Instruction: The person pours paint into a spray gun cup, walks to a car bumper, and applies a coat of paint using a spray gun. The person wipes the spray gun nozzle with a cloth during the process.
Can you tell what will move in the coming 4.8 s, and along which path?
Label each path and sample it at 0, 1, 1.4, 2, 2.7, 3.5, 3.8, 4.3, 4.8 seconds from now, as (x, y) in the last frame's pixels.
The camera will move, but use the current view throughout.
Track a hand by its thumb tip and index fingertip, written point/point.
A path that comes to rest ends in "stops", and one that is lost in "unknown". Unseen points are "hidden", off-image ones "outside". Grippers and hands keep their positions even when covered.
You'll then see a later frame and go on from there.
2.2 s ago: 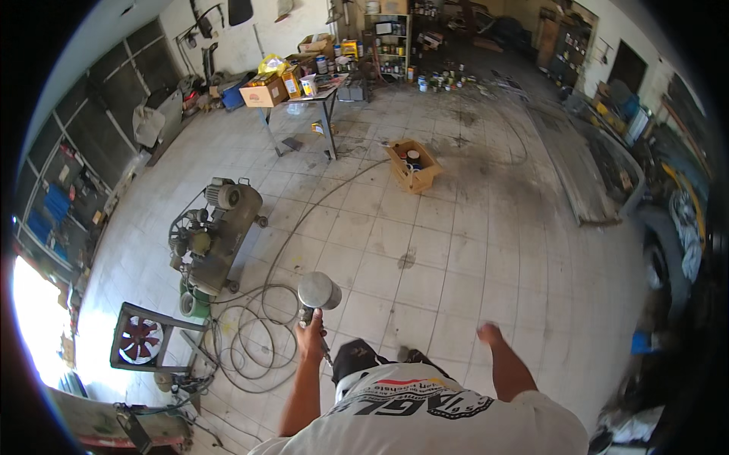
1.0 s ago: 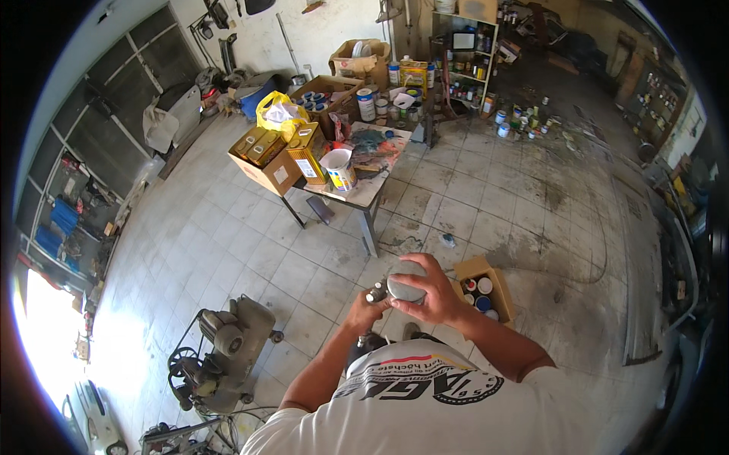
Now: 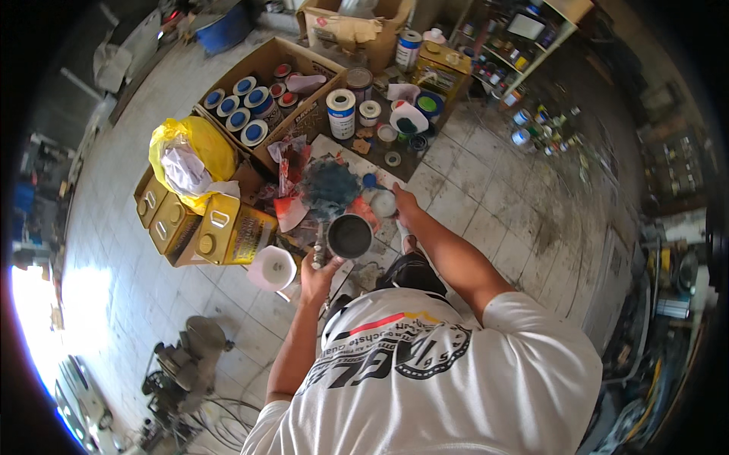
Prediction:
metal spray gun with cup: (337, 243) (336, 197) (332, 184) (344, 181) (341, 172) (337, 173) (338, 184) (350, 176) (345, 167)
round metal cup lid: (384, 204) (386, 179) stops
tall urethane paint can: (342, 115) (342, 124) (343, 110) (356, 99) (349, 85) (350, 109) (339, 125) (341, 118) (341, 118)
small white and blue can: (369, 113) (369, 113) (369, 113) (369, 113) (369, 113) (369, 113) (369, 113) (369, 113) (372, 96)
left hand: (343, 257)/(336, 254) (348, 205)/(346, 212) (345, 194)/(339, 202) (354, 190)/(348, 192) (351, 182)/(348, 191) (347, 183)/(346, 192) (350, 189)/(350, 196) (363, 180)/(366, 188) (359, 173)/(358, 182)
right hand: (396, 182)/(388, 192) (342, 134)/(342, 105) (353, 131)/(337, 107) (369, 121)/(346, 117) (365, 115)/(343, 115) (358, 130)/(345, 99) (345, 139)/(340, 107) (369, 133)/(364, 108) (376, 110)/(361, 85)

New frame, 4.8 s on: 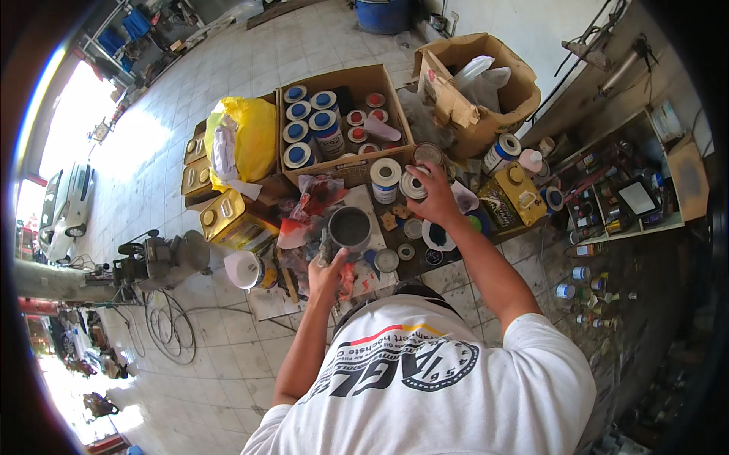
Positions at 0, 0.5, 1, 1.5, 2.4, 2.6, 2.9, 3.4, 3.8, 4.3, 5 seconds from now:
metal spray gun with cup: (339, 235) (368, 225) (368, 227) (374, 221) (355, 267) (347, 284) (322, 304) (262, 345) (227, 393) (193, 421) (163, 438)
round metal cup lid: (386, 260) (386, 260) (386, 260) (386, 260) (386, 260) (386, 260) (383, 264) (232, 349) (200, 403) (169, 422) (153, 436)
small white and blue can: (415, 184) (404, 177) (398, 186) (407, 179) (412, 197) (410, 194) (411, 195) (411, 195) hidden hidden hidden
left hand: (345, 250)/(343, 255) (368, 241)/(363, 242) (373, 242)/(366, 239) (380, 236)/(374, 232) (361, 278)/(354, 274) (353, 294)/(348, 294) (331, 313)/(328, 314) (272, 352)/(274, 357) (230, 392)/(240, 396) (192, 419)/(200, 419) (161, 439)/(167, 434)
right hand: (412, 198)/(411, 166) (404, 209)/(372, 194) (395, 214)/(363, 211) (403, 207)/(372, 205) (413, 205)/(413, 183) (405, 204)/(406, 184) (392, 267)/(375, 250) (255, 351)/(238, 335) (218, 401)/(204, 392) (181, 423)/(169, 415) (166, 437)/(160, 430)

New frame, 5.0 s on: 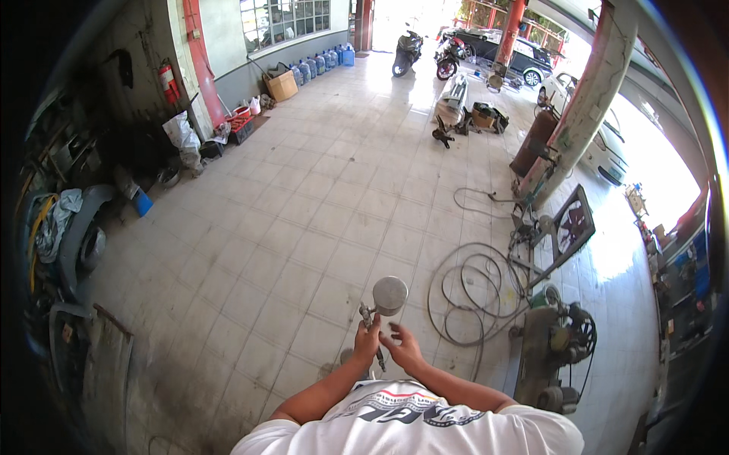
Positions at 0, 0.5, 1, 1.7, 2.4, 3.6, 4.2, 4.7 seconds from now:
metal spray gun with cup: (376, 312) (378, 192) (375, 114) (367, 69) (370, 59) (376, 39) (375, 34) (377, 32)
round metal cup lid: (390, 292) (383, 174) (382, 100) (369, 57) (371, 53) (374, 35) (374, 31) (376, 29)
left hand: (376, 316)/(378, 323) (380, 189)/(378, 203) (378, 117)/(375, 121) (371, 61)/(367, 58) (371, 49)/(369, 45) (363, 41)/(363, 42) (358, 48)/(356, 49) (361, 53)/(360, 54)
right hand: (379, 343)/(394, 322) (376, 204)/(381, 195) (375, 121)/(375, 118) (368, 76)/(369, 78) (372, 60)/(373, 60) (378, 39)/(378, 39) (377, 34)/(377, 35) (379, 32)/(378, 32)

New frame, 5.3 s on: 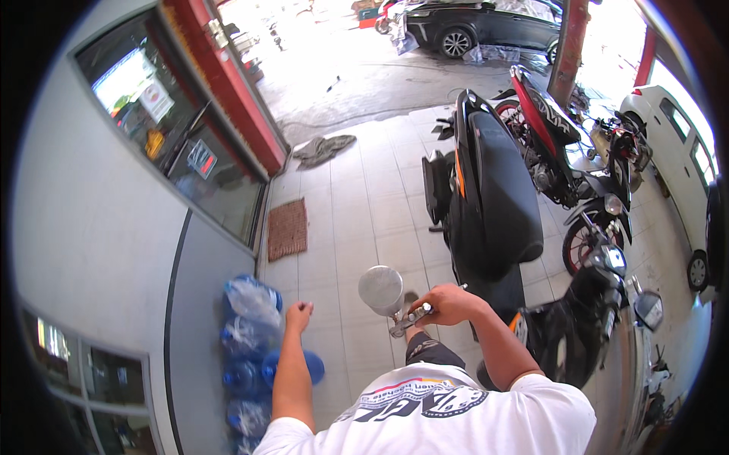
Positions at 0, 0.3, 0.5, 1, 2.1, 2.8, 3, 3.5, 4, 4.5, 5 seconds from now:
metal spray gun with cup: (398, 318) (370, 191) (352, 141) (334, 92) (328, 41) (330, 43) (331, 49) (328, 61) (306, 36) (270, 31) (245, 45)
round metal cup lid: (380, 287) (354, 171) (345, 126) (330, 85) (327, 38) (326, 44) (327, 50) (329, 61) (311, 33) (273, 27) (246, 41)
blue air hose with metal coupler: hidden (337, 72) (337, 72) (337, 72) (337, 72) (337, 72) (337, 72) (337, 72) (308, 53) (297, 45) (278, 49)
left hand: (313, 305)/(311, 310) (323, 319)/(321, 323) (314, 289)/(314, 294) (300, 146)/(299, 152) (310, 90)/(308, 93) (318, 69)/(317, 71) (324, 71)/(324, 73) (324, 84)/(325, 85) (304, 43)/(304, 43) (275, 35)/(276, 35) (251, 46)/(253, 46)
right hand: (420, 325)/(413, 314) (387, 194)/(381, 188) (365, 145)/(364, 143) (340, 92)/(341, 92) (331, 40)/(331, 40) (334, 42)/(332, 42) (335, 47)/(333, 48) (329, 59)/(328, 59) (306, 36)/(307, 37) (270, 33)/(270, 34) (245, 46)/(245, 47)

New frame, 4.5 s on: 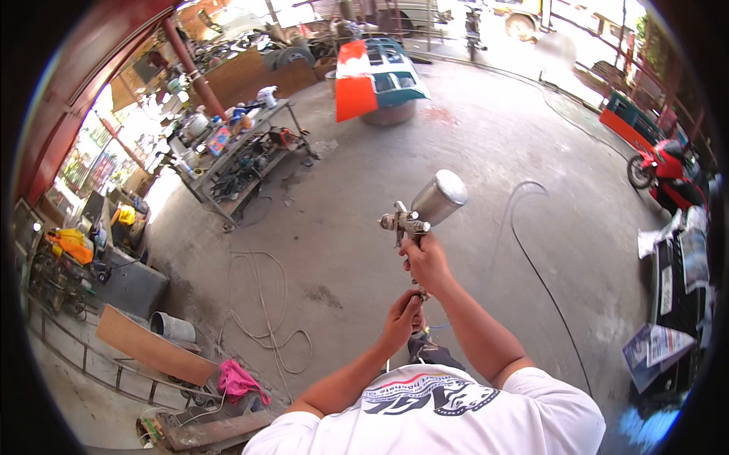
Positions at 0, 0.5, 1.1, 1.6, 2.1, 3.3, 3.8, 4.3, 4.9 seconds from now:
metal spray gun with cup: (415, 221) (293, 162) (257, 129) (272, 110) (285, 107) (283, 116) (269, 126) (254, 145) (259, 149)
round metal cup lid: (451, 187) (309, 135) (269, 113) (279, 100) (294, 101) hidden hidden hidden hidden
blue air hose with metal coupler: (490, 284) (433, 219) (377, 153) (371, 129) (356, 122) (367, 130) (366, 137) (354, 134) (357, 151)
white cloth: (267, 94) (267, 94) (267, 94) (267, 94) (266, 91) (289, 100) (271, 109) (262, 129) (267, 129)
left hand: (415, 297)/(426, 297) (301, 212)/(310, 211) (255, 154)/(259, 157) (258, 128)/(258, 130) (264, 88)/(260, 86) (282, 100)/(287, 92) (270, 105)/(270, 96) (255, 123)/(259, 115) (258, 126)/(263, 117)
right hand: (404, 243)/(405, 246) (286, 175)/(290, 178) (250, 138)/(258, 130) (268, 115)/(271, 112) (281, 111)/(285, 108) (279, 118)/(282, 119) (266, 127)/(269, 129) (250, 147)/(255, 149) (255, 149)/(260, 149)

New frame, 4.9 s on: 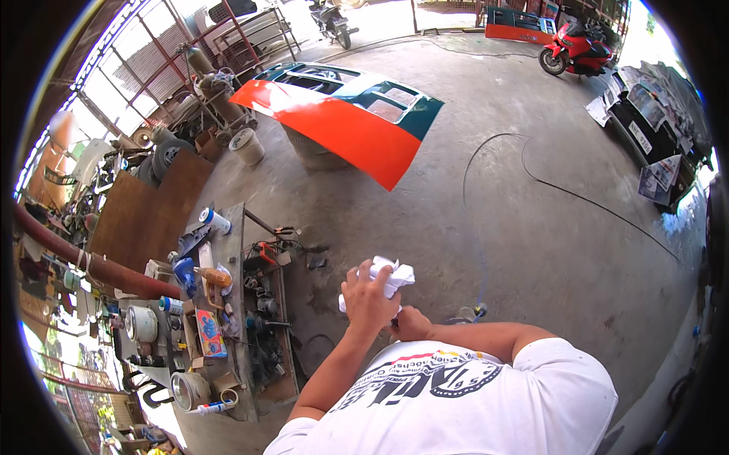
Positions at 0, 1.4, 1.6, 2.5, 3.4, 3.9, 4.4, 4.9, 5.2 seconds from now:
metal spray gun with cup: (391, 320) (431, 293) (430, 293) (419, 284) (369, 291) (350, 306) (386, 285) (411, 279) (411, 282)
round metal cup lid: hidden hidden hidden (411, 258) (363, 259) (336, 278) (378, 255) (405, 248) (402, 250)
blue air hose with metal coupler: (467, 210) (485, 203) (484, 202) (479, 213) (450, 217) (418, 220) (450, 210) (469, 204) (471, 209)
white cloth: (384, 280) (431, 248) (428, 248) (374, 257) (315, 315) (344, 322) (375, 305) (393, 300) (393, 303)
left hand: (393, 292)/(390, 269) (434, 264)/(428, 236) (433, 262)/(419, 235) (358, 248)/(369, 243) (298, 298)/(319, 290) (339, 307)/(342, 313) (375, 290)/(378, 295) (396, 285)/(396, 292) (396, 287)/(396, 294)
right hand: (386, 325)/(387, 317) (436, 300)/(426, 291) (433, 299)/(425, 291) (431, 302)/(414, 290) (374, 307)/(362, 293) (357, 322)/(346, 309) (392, 302)/(381, 287) (417, 295)/(407, 280) (417, 296)/(406, 282)

